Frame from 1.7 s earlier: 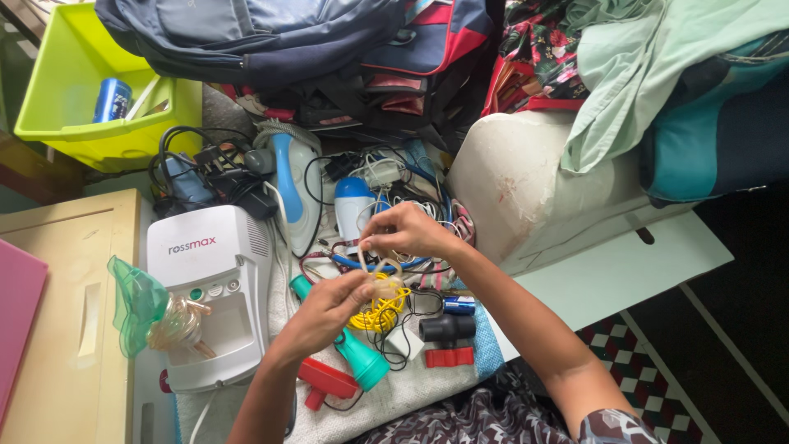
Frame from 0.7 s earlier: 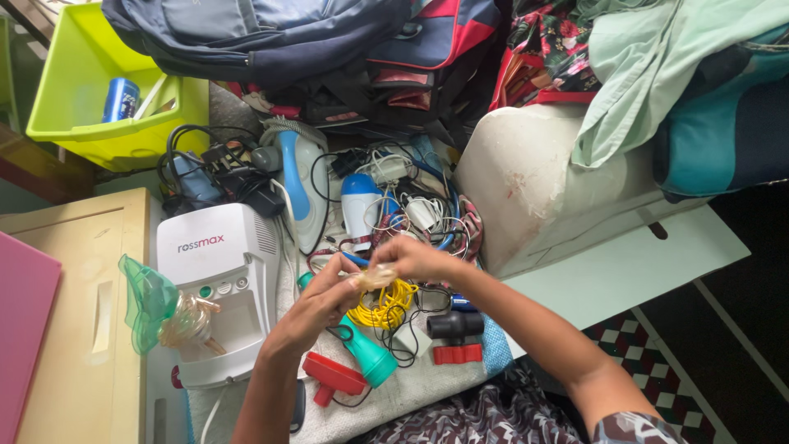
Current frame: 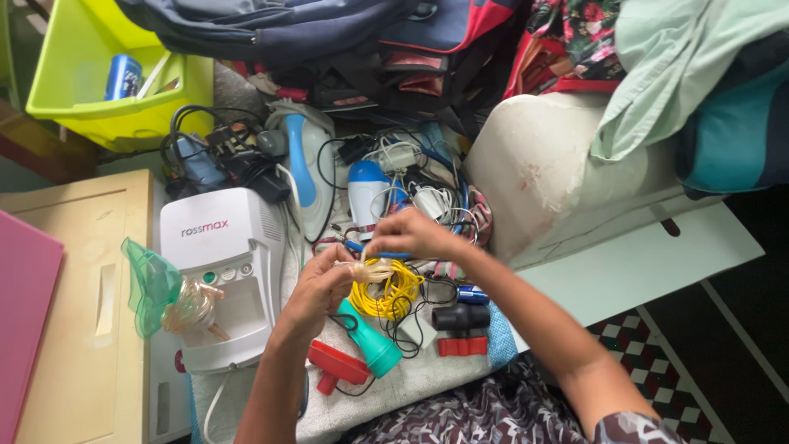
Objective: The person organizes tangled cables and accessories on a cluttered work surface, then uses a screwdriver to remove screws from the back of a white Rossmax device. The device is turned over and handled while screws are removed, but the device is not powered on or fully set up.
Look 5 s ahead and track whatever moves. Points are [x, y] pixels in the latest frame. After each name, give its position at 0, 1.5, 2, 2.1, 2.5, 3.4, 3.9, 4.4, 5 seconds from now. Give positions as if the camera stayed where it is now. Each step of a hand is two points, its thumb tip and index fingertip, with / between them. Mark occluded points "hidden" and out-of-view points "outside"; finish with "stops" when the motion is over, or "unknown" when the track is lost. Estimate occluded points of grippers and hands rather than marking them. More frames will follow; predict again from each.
small coil of translucent beige tubing: [371, 270] [355, 237] [368, 251] [370, 251] [369, 248] [367, 249] [358, 255] [352, 252] [353, 241]
left hand: [351, 265]/[349, 267] [343, 242]/[348, 240] [365, 254]/[367, 260] [365, 256]/[357, 256] [365, 248]/[364, 241] [365, 258]/[362, 255] [360, 256]/[356, 254] [352, 249]/[351, 234] [347, 250]/[344, 240]
right hand: [369, 250]/[369, 249] [371, 239]/[366, 237] [379, 248]/[375, 243] [377, 249]/[372, 246] [378, 248]/[373, 246] [372, 240]/[369, 240] [362, 249]/[362, 249] [364, 254]/[360, 248] [355, 263]/[356, 258]

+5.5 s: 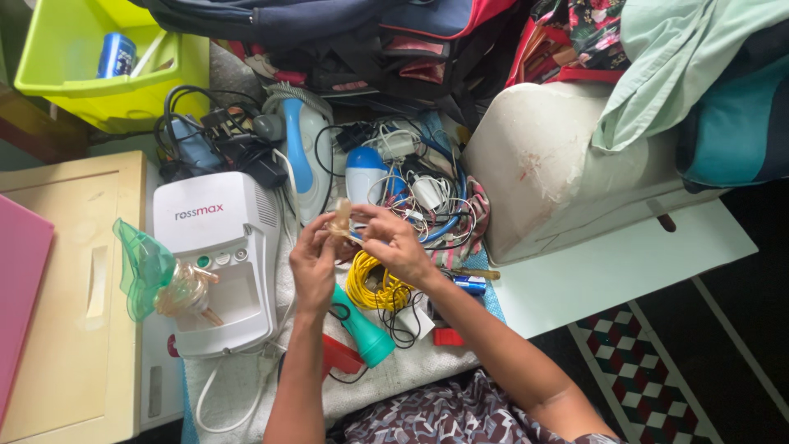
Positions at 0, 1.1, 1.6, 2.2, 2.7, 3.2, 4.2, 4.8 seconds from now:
small coil of translucent beige tubing: [340, 221] [237, 282] [242, 295] stops
coiled yellow cable: [378, 282] [378, 282] [372, 274] [348, 224] [403, 215] [437, 190] [394, 159] [394, 159]
thin black cable: [401, 322] [401, 322] [401, 322] [401, 322] [412, 303] [351, 286] [369, 275] [351, 279]
left hand: [337, 233]/[334, 214] [248, 305]/[229, 285] [267, 306]/[245, 291] [340, 244]/[343, 228] [410, 262]/[400, 234] [263, 228]/[276, 227] [366, 287]/[349, 275] [299, 269]/[298, 263]
right hand: [365, 241]/[366, 245] [398, 236]/[392, 225] [385, 268]/[385, 242] [411, 227]/[411, 200] [442, 197]/[399, 200] [474, 173]/[458, 155] [376, 291]/[380, 272] [419, 219]/[412, 190]

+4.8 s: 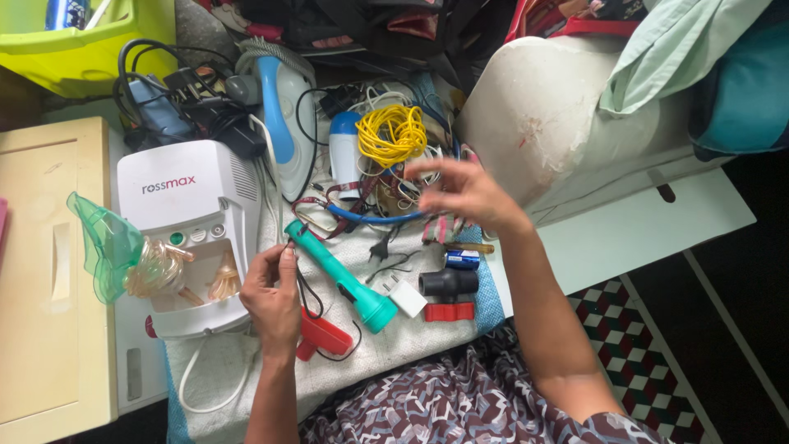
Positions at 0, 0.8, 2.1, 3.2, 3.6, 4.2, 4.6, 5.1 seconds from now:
coiled yellow cable: [391, 134] [388, 210] [332, 236] [325, 239] [326, 245] [346, 264] [339, 245] [344, 241]
thin black cable: [345, 265] [387, 283] stops
left hand: [288, 252]/[288, 245] [364, 244]/[337, 217] [316, 250]/[328, 240] [307, 250]/[315, 244] [309, 254]/[323, 248] [331, 276]/[338, 260] [327, 263]/[328, 241] [330, 244]/[332, 232]
right hand: [418, 199]/[411, 167] [424, 208]/[393, 189] [383, 251]/[370, 236] [377, 252]/[374, 242] [368, 263]/[356, 247] [388, 215]/[379, 213] [405, 186]/[396, 179] [412, 202]/[410, 183]

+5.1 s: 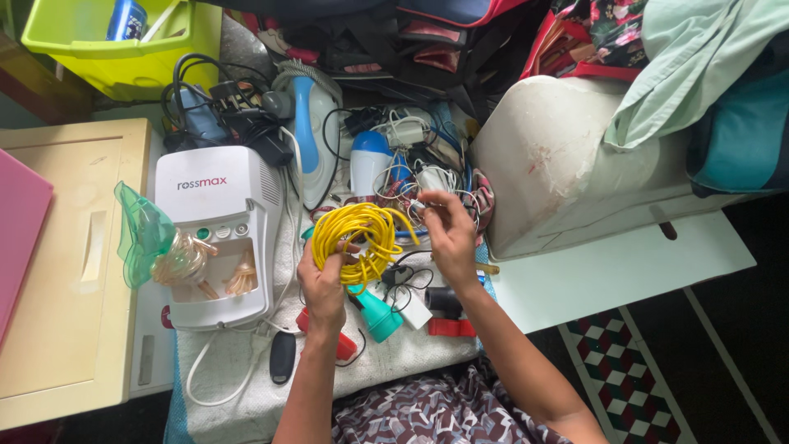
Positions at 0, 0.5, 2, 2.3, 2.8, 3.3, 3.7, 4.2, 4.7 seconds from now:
coiled yellow cable: [354, 243] [330, 234] [330, 197] [340, 193] [321, 203] [298, 206] [331, 215] [340, 207] [297, 201]
left hand: [340, 243]/[343, 233] [316, 230]/[320, 225] [322, 201]/[323, 192] [335, 200]/[331, 189] [307, 199]/[305, 189] [287, 203]/[288, 191] [317, 208]/[322, 198] [330, 216]/[317, 202] [284, 198]/[277, 188]
right hand: [420, 209]/[420, 191] [380, 283]/[386, 271] [368, 203]/[367, 191] [355, 214]/[357, 203] [394, 247]/[390, 242] [443, 194]/[431, 204] [404, 183]/[391, 191] [355, 242]/[361, 219] [394, 291]/[393, 282]

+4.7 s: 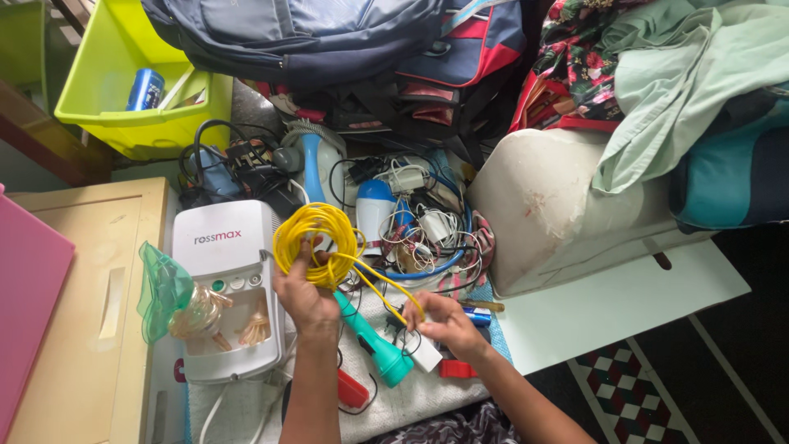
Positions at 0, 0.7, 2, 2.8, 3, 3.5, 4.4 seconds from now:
coiled yellow cable: [316, 245] [308, 256] [278, 232] [286, 228] [328, 240] [231, 237] [323, 288]
left hand: [303, 243]/[296, 233] [295, 258]/[296, 248] [265, 237]/[273, 225] [276, 240]/[260, 237] [314, 252]/[290, 246] [218, 243]/[221, 244] [298, 289]/[301, 274]
right hand: [411, 328]/[408, 319] [478, 288]/[464, 293] [451, 344]/[455, 340] [432, 302]/[424, 277] [366, 315]/[366, 299] [491, 247]/[473, 251] [515, 150]/[499, 159]

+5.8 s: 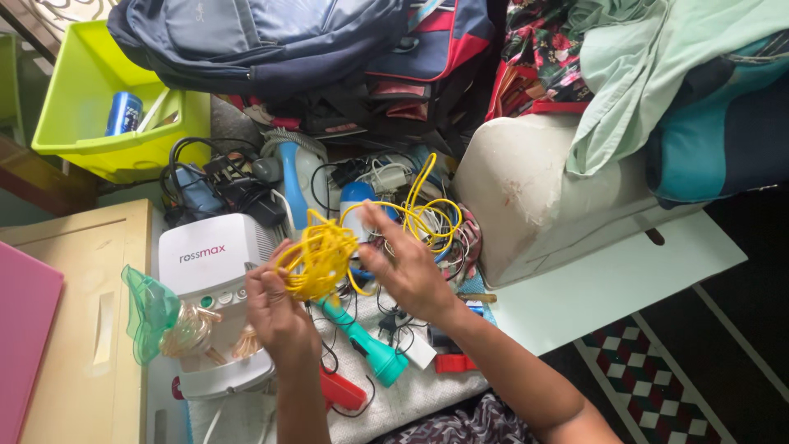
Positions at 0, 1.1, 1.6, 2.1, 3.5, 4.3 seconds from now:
coiled yellow cable: [320, 259] [290, 247] [302, 231] [279, 241] [234, 272] [337, 283]
left hand: [260, 276]/[276, 272] [211, 260]/[226, 258] [246, 250]/[267, 243] [272, 256]/[267, 254] [210, 288]/[214, 281] [314, 289]/[320, 283]
right hand: [365, 250]/[374, 200] [368, 274]/[355, 267] [413, 223]/[411, 211] [455, 180]/[456, 158] [409, 192]/[414, 186] [353, 266]/[355, 253]

